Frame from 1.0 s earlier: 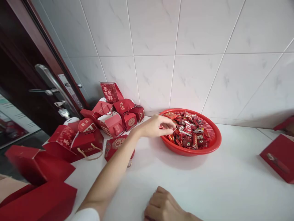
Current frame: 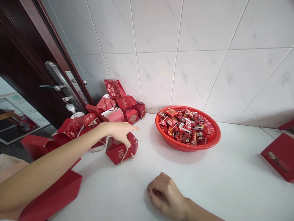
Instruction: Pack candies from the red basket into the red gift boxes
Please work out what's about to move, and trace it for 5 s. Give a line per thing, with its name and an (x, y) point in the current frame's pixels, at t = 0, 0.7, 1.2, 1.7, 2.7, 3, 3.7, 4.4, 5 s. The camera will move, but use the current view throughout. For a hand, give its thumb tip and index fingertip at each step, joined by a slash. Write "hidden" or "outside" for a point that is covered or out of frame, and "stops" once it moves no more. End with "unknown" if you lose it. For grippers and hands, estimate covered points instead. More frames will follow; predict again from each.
red gift box with rope handle: (122, 148) (170, 161) (166, 163) (165, 168) (161, 165) (162, 169) (160, 169) (162, 166) (167, 164)
left hand: (128, 148)/(139, 129) (158, 170)/(166, 147) (156, 146)/(164, 157) (156, 168)/(156, 159) (156, 164)/(157, 157) (157, 150)/(155, 155) (156, 142)/(160, 142) (157, 157)/(167, 140) (166, 152)/(172, 145)
right hand: (150, 192)/(149, 194) (177, 150)/(186, 158) (184, 156)/(183, 158) (181, 162)/(177, 170) (170, 174)/(174, 187) (172, 178)/(176, 188) (166, 201)/(175, 197) (171, 175)/(177, 175) (198, 124)/(194, 123)

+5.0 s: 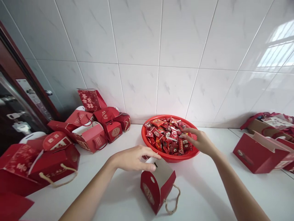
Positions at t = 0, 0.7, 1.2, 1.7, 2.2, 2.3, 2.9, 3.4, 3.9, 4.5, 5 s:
handful of red wrapped candies: hidden hidden hidden hidden (157, 130) (156, 126) (156, 124) (156, 123) (158, 129) (160, 131) (158, 127)
left hand: (156, 171)/(162, 160) (151, 131)/(154, 127) (151, 129)/(155, 125) (157, 133)/(160, 127) (161, 131)/(161, 131) (160, 127)/(158, 131) (161, 123)/(159, 126) (160, 122)/(159, 124) (164, 128)/(159, 133) (165, 132)/(161, 137) (163, 127)/(161, 130)
right hand: (184, 134)/(180, 133) (180, 136)/(176, 127) (178, 137)/(174, 130) (178, 136)/(175, 130) (178, 136)/(174, 130) (179, 135)/(174, 130) (176, 131)/(172, 128) (167, 144)/(169, 151) (175, 138)/(181, 142) (181, 140)/(182, 140) (171, 137)/(167, 136)

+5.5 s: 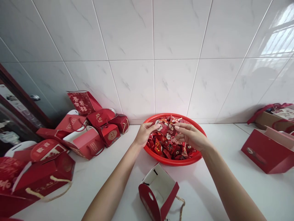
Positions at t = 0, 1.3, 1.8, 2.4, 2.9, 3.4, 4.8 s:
left hand: (163, 125)/(162, 128) (167, 131)/(164, 125) (164, 132)/(163, 125) (163, 128)/(161, 124) (163, 130)/(161, 122) (167, 134)/(166, 128) (158, 121)/(157, 122)
right hand: (173, 128)/(173, 128) (170, 129)/(173, 124) (186, 129)/(183, 125) (179, 143)/(178, 142) (178, 127)/(175, 129) (172, 126)/(170, 127) (184, 135)/(182, 133)

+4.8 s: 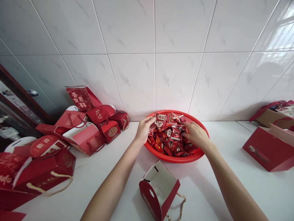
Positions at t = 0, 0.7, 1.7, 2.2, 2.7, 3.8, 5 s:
handful of red wrapped candies: (159, 122) (159, 122) (156, 120) (155, 120) (155, 120) (155, 119) (164, 128)
left hand: (159, 118)/(157, 119) (159, 118)/(157, 119) (154, 116)/(153, 117) (154, 116)/(153, 117) (153, 115)/(151, 117) (153, 115)/(152, 117) (163, 123)/(162, 127)
right hand: (185, 133)/(183, 130) (166, 152)/(153, 140) (169, 150)/(170, 147) (169, 133)/(177, 139) (169, 129)/(175, 132) (171, 139)/(169, 139) (177, 123)/(181, 119)

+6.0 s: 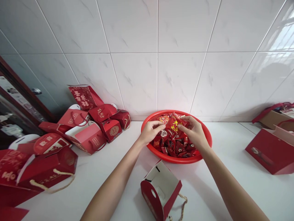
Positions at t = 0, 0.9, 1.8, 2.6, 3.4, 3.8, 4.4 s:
handful of red wrapped candies: (168, 128) (167, 127) (164, 122) stops
left hand: (167, 125)/(168, 127) (167, 124)/(165, 125) (161, 119)/(161, 120) (163, 119)/(161, 122) (161, 119)/(161, 121) stops
right hand: (177, 124)/(179, 120) (175, 123)/(173, 120) (178, 142)/(172, 142) (180, 149)/(174, 147) (171, 135)/(177, 136) (174, 129)/(180, 131) (183, 135)/(181, 138)

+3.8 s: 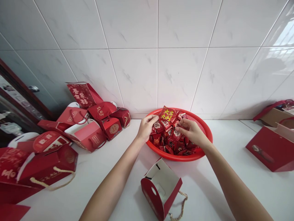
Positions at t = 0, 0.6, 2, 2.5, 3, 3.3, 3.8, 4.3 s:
right hand: (174, 127)/(180, 128) (183, 132)/(182, 136) (181, 143)/(179, 143) (199, 123)/(197, 123) (182, 133)/(177, 136) (180, 151)/(174, 152) (178, 153)/(171, 148) (172, 132)/(177, 135)

